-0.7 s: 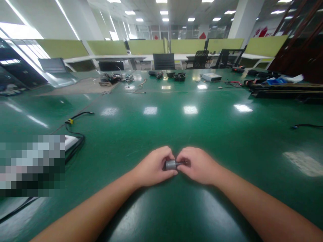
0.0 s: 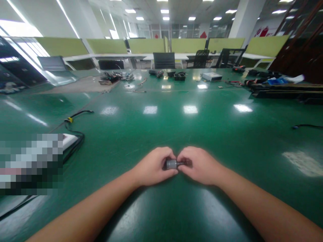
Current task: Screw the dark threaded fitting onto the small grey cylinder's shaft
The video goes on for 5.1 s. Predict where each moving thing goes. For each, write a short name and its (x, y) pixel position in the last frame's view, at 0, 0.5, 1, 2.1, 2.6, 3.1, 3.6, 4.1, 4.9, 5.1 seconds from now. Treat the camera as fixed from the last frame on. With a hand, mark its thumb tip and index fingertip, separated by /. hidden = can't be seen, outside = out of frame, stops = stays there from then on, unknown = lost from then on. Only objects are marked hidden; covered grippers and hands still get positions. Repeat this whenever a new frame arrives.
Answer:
dark threaded fitting: (180, 163) (180, 164) (182, 164) (188, 164) (191, 163) (197, 161) (194, 162) (179, 164) (180, 165) (182, 165)
right hand: (181, 167)/(180, 166) (182, 167)/(181, 166) (183, 168)/(183, 167) (191, 168)/(189, 167) (194, 167)/(191, 166) (201, 163)/(199, 162) (199, 165)/(196, 164) (180, 168)/(179, 166) (181, 169)/(180, 167) (183, 169)/(182, 168)

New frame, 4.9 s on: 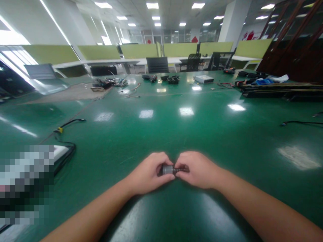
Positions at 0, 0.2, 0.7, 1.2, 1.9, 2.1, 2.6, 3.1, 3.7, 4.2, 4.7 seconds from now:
dark threaded fitting: (176, 170) (178, 171) (181, 170) (184, 170) (188, 169) (189, 168) (182, 169) (176, 169) (177, 170) (179, 170) (182, 170)
right hand: (178, 175)/(177, 173) (179, 175)/(178, 173) (184, 174)/(182, 172) (187, 173)/(185, 171) (191, 172)/(188, 171) (192, 172)/(190, 170) (184, 173)/(182, 170) (179, 173)/(176, 171) (178, 174)/(176, 172) (181, 175)/(179, 172) (184, 173)/(183, 172)

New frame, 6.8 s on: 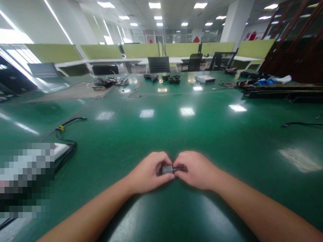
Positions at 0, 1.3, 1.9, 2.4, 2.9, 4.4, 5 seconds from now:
dark threaded fitting: (175, 169) (181, 169) (185, 169) (189, 168) (192, 167) (176, 171) (177, 171)
right hand: (177, 173)/(175, 171) (183, 174)/(182, 172) (187, 173)/(185, 171) (193, 173)/(190, 171) (195, 172)/(193, 169) (178, 175)/(176, 173) (179, 175)/(178, 174)

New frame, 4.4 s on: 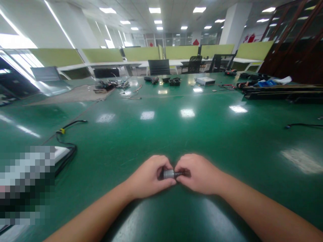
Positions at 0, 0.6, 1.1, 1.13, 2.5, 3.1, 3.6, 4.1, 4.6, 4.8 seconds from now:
dark threaded fitting: (177, 174) (179, 174) (181, 174) (181, 174) (192, 171) (194, 171) (177, 173) stops
right hand: (179, 179)/(178, 177) (180, 179)/(179, 177) (182, 179)/(182, 178) (182, 179)/(182, 178) (196, 175)/(193, 174) (199, 174)/(196, 173) (178, 178)/(178, 176) (180, 177)/(178, 176) stops

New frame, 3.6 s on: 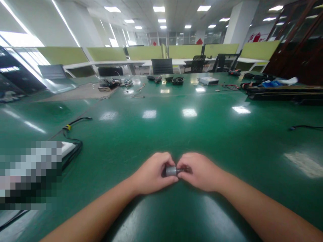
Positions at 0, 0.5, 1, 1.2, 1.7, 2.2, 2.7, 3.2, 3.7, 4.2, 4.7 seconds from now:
dark threaded fitting: (179, 171) (179, 171) (180, 171) (180, 171) (182, 171) (186, 171) (189, 171) (197, 166) (184, 171) (178, 170) (179, 169)
right hand: (180, 176)/(180, 174) (182, 175)/(180, 174) (182, 175)/(180, 174) (182, 175)/(180, 174) (185, 175)/(183, 174) (189, 174)/(187, 174) (192, 174)/(190, 173) (201, 168)/(197, 168) (186, 175)/(183, 173) (179, 174)/(178, 171) (181, 173)/(179, 170)

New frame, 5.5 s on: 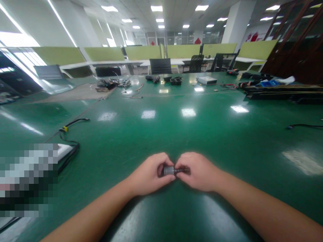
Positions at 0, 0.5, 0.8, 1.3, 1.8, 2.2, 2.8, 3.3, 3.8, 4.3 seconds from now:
dark threaded fitting: (177, 171) (178, 171) (180, 171) (182, 167) (183, 166) (184, 166) (189, 164) (181, 165) (176, 165) (176, 165)
left hand: (173, 177)/(171, 171) (174, 177)/(171, 171) (174, 177)/(172, 170) (171, 174)/(170, 168) (170, 173)/(170, 167) (169, 173)/(169, 165) (169, 172)/(169, 165) stops
right hand: (179, 175)/(178, 173) (180, 175)/(180, 175) (182, 175)/(181, 174) (185, 171)/(184, 171) (184, 170)/(184, 169) (186, 169)/(185, 169) (193, 166)/(191, 167) (182, 168)/(181, 167) (178, 169)/(176, 165) (178, 169)/(177, 167)

